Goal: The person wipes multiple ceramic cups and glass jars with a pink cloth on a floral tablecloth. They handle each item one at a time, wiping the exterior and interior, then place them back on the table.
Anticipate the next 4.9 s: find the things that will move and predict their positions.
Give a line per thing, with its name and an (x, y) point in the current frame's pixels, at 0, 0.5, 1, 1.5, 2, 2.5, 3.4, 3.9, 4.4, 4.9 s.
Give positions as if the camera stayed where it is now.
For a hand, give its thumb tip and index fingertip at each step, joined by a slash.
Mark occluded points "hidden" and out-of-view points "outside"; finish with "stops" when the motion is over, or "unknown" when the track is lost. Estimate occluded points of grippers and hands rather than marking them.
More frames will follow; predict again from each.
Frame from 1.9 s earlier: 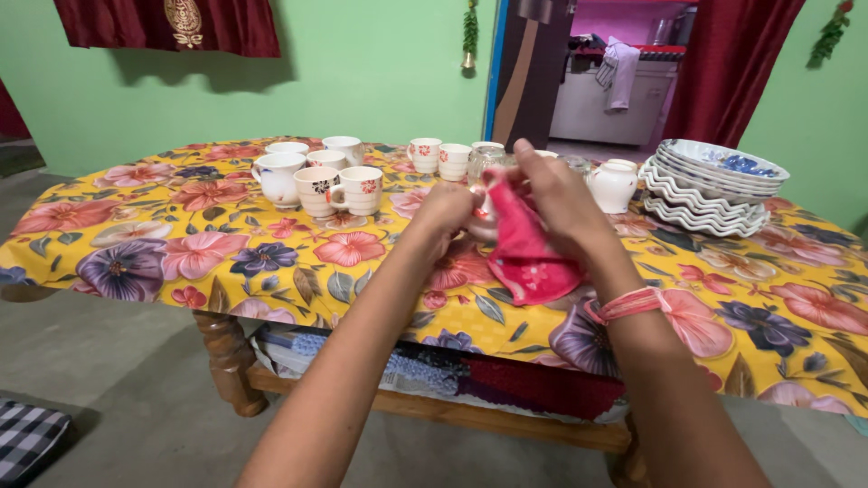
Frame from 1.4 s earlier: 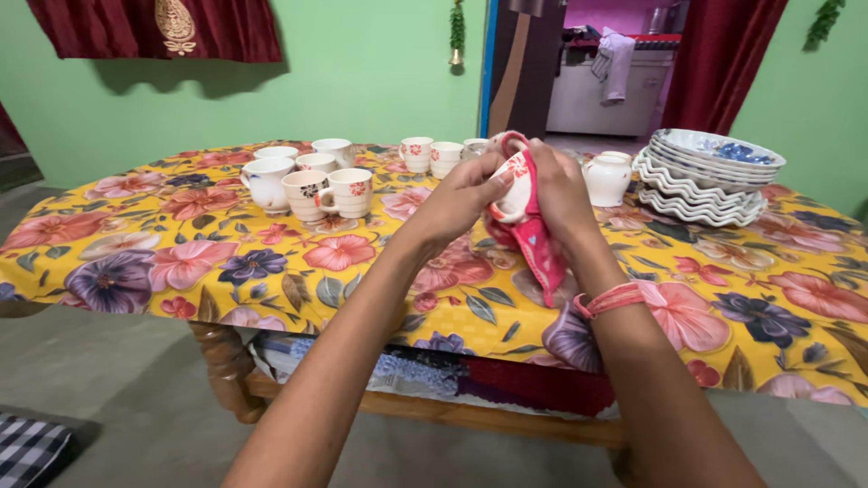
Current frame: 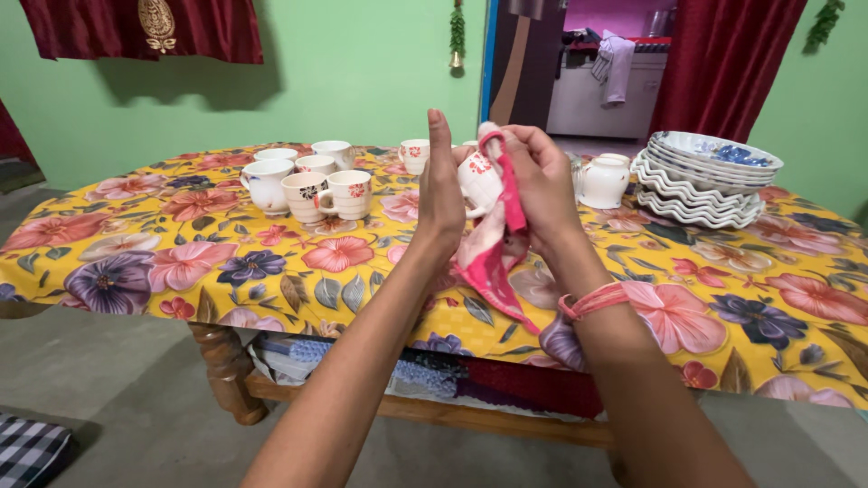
pink patterned cloth: (492, 251) (476, 271) (507, 254) (475, 279) (490, 248) (480, 255) (483, 255) (502, 265) (530, 251) (506, 279)
white floral ceramic cup: (479, 183) (466, 178) (484, 187) (480, 189) (476, 190) (478, 184) (481, 172) (498, 177) (517, 180) (501, 176)
left hand: (430, 118)/(490, 167) (430, 113)/(474, 172) (433, 119)/(462, 184) (437, 120)/(467, 186) (430, 118)/(459, 185) (479, 133)/(477, 175) (509, 147)/(496, 166) (524, 147)/(512, 165) (513, 138)/(501, 161) (476, 128)/(489, 142)
right hand: (508, 136)/(497, 139) (465, 172)/(462, 139) (518, 144)/(491, 157) (469, 164)/(499, 121) (509, 141)/(481, 160) (496, 139)/(559, 98) (537, 137)/(513, 151) (568, 133)/(566, 125) (591, 112)/(598, 103) (537, 137)/(533, 194)

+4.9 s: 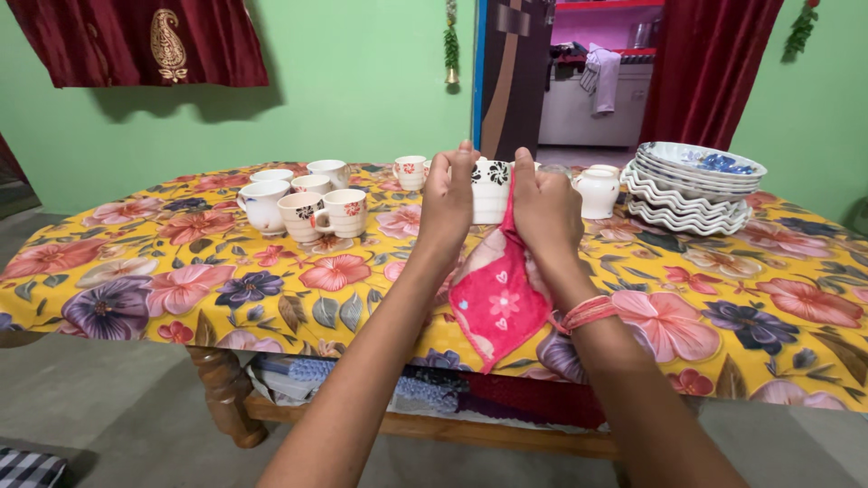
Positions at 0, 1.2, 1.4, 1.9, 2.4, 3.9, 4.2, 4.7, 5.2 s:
pink patterned cloth: (500, 291) (498, 288) (508, 282) (504, 284) (520, 250) (477, 233) (458, 263) (469, 245) (462, 277)
white floral ceramic cup: (491, 191) (436, 166) (444, 172) (433, 165) (474, 174) (467, 162) (465, 162) (471, 170) (460, 181)
left hand: (465, 147)/(478, 159) (396, 142)/(449, 148) (403, 149)/(453, 153) (385, 138)/(436, 150) (465, 154)/(470, 163) (456, 146)/(474, 133) (437, 132)/(476, 158) (458, 145)/(480, 159) (444, 144)/(471, 164)
right hand: (524, 153)/(523, 207) (453, 189)/(457, 172) (476, 177)/(482, 161) (459, 196)/(457, 181) (567, 155)/(559, 152) (505, 161)/(477, 173) (459, 215)/(470, 193) (503, 169)/(475, 172) (450, 225)/(466, 196)

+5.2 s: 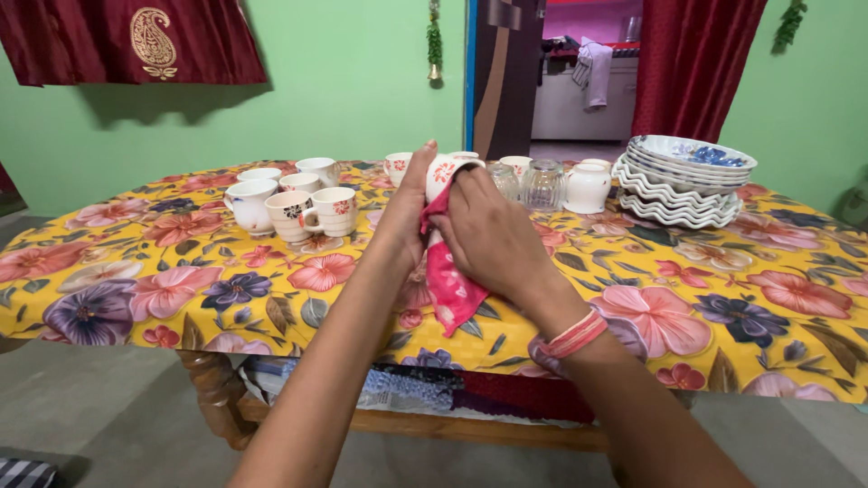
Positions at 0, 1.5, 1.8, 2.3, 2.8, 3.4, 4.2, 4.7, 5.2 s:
pink patterned cloth: (449, 274) (436, 258) (438, 264) (432, 274) (434, 281) (438, 276) (469, 260) (460, 256) (461, 265)
white floral ceramic cup: (446, 178) (439, 171) (438, 183) (437, 194) (433, 197) (432, 198) (457, 183) (449, 190) (455, 211)
left hand: (429, 140)/(457, 160) (408, 152)/(431, 167) (414, 172)/(435, 180) (424, 174)/(437, 188) (411, 179)/(433, 191) (413, 177)/(436, 188) (446, 156)/(448, 182) (438, 167)/(445, 194) (449, 189)/(454, 198)
right hand: (437, 222)/(452, 192) (441, 193)/(436, 180) (446, 191)/(440, 200) (434, 216)/(436, 210) (443, 240)/(438, 222) (438, 230)/(431, 208) (468, 218)/(468, 202) (454, 221)/(454, 199) (474, 236)/(467, 219)

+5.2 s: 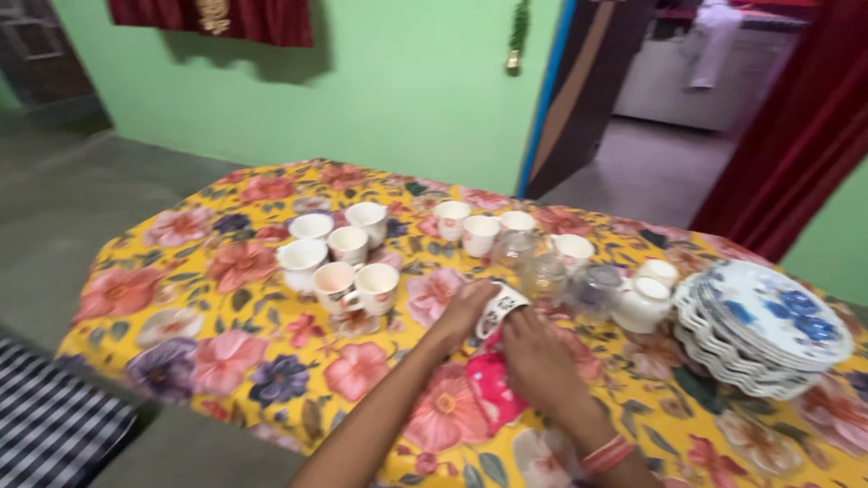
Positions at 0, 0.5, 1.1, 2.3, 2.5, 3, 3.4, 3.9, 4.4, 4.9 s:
pink patterned cloth: (494, 384) (508, 368) (498, 357) (479, 341) (479, 341) (482, 342) (484, 343) (482, 340) (483, 341) (489, 330)
white floral ceramic cup: (499, 309) (518, 294) (514, 280) (484, 267) (484, 268) (492, 272) (488, 271) (482, 272) (487, 270) (503, 254)
left hand: (497, 286)/(501, 293) (504, 276)/(521, 276) (504, 256)/(521, 272) (476, 248)/(491, 243) (476, 252)/(488, 246) (478, 256)/(491, 246) (485, 256)/(494, 257) (475, 255)/(488, 267) (485, 257)/(495, 255) (483, 258)/(490, 268)
right hand: (511, 355)/(508, 335) (528, 316)/(521, 297) (507, 307)/(499, 296) (496, 313)/(486, 288) (488, 309)/(482, 285) (484, 304)/(481, 274) (499, 311)/(487, 291) (500, 317)/(488, 297) (483, 304)/(481, 282) (506, 304)/(499, 279)

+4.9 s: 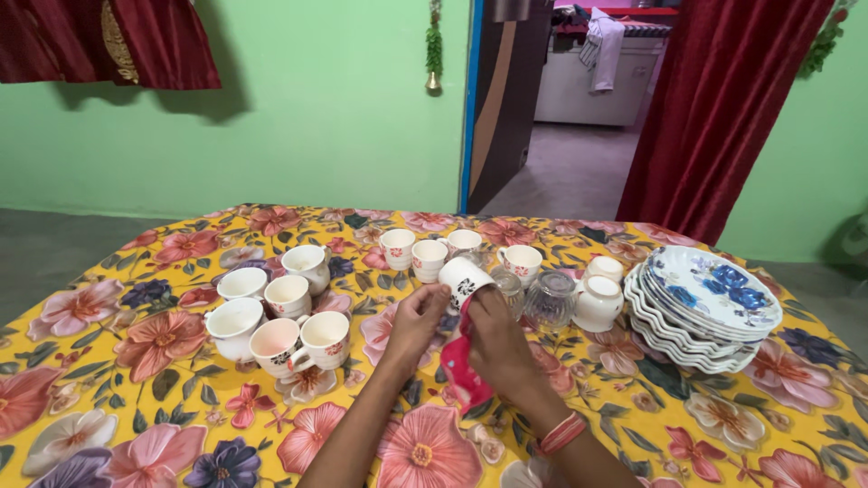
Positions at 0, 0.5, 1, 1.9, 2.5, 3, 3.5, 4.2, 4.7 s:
pink patterned cloth: (462, 369) (464, 357) (459, 382) (459, 370) (460, 385) (460, 370) (497, 334) (462, 349) (466, 371)
white floral ceramic cup: (464, 282) (455, 290) (456, 295) (448, 300) (452, 301) (455, 290) (418, 276) (448, 307) (454, 321)
left hand: (443, 289)/(452, 298) (450, 289)/(455, 286) (454, 292)/(456, 304) (443, 286)/(457, 290) (451, 292)/(457, 296) (447, 290)/(456, 291) (411, 273)/(412, 261) (439, 293)/(444, 302) (470, 309)/(462, 303)
right hand: (475, 337)/(465, 311) (467, 324)/(456, 298) (456, 337)/(451, 316) (458, 337)/(445, 309) (454, 344)/(444, 324) (473, 345)/(456, 318) (521, 293)/(511, 282) (466, 317)/(469, 299) (480, 316)/(481, 299)

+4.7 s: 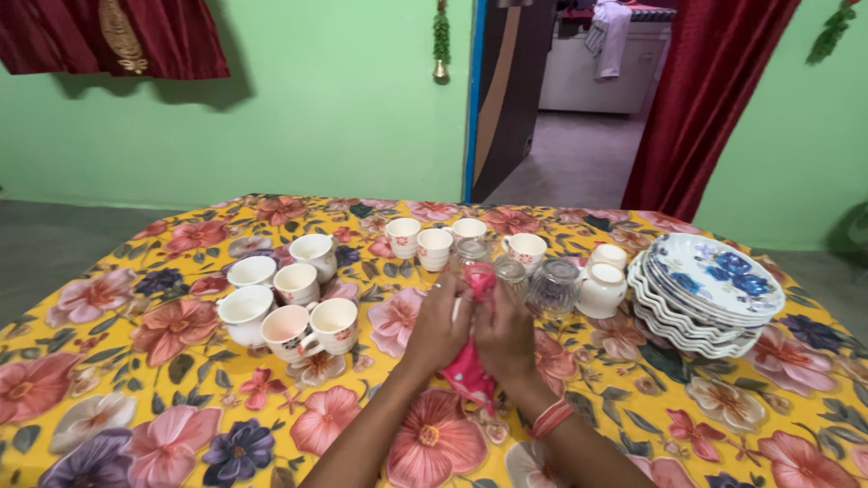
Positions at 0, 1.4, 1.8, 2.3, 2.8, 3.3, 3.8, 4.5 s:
pink patterned cloth: (471, 352) (489, 332) (488, 330) (484, 328) (459, 337) (490, 318) (472, 352) (462, 360)
white floral ceramic cup: (458, 305) (356, 293) stops
clear ribbed glass jar: (510, 278) hidden hidden hidden hidden (460, 295) (452, 312) hidden
left hand: (474, 294)/(467, 288) (473, 274)/(463, 276) (475, 282)/(470, 294) (464, 277)/(469, 281) (440, 259)/(460, 264) (445, 273)/(448, 280) (442, 269)/(457, 277) (427, 261)/(444, 283)
right hand: (484, 300)/(485, 283) (481, 308)/(488, 263) (481, 308)/(492, 257) (479, 316)/(482, 277) (461, 336)/(445, 306) (493, 300)/(504, 264) (464, 303)/(469, 284) (454, 303)/(454, 274)

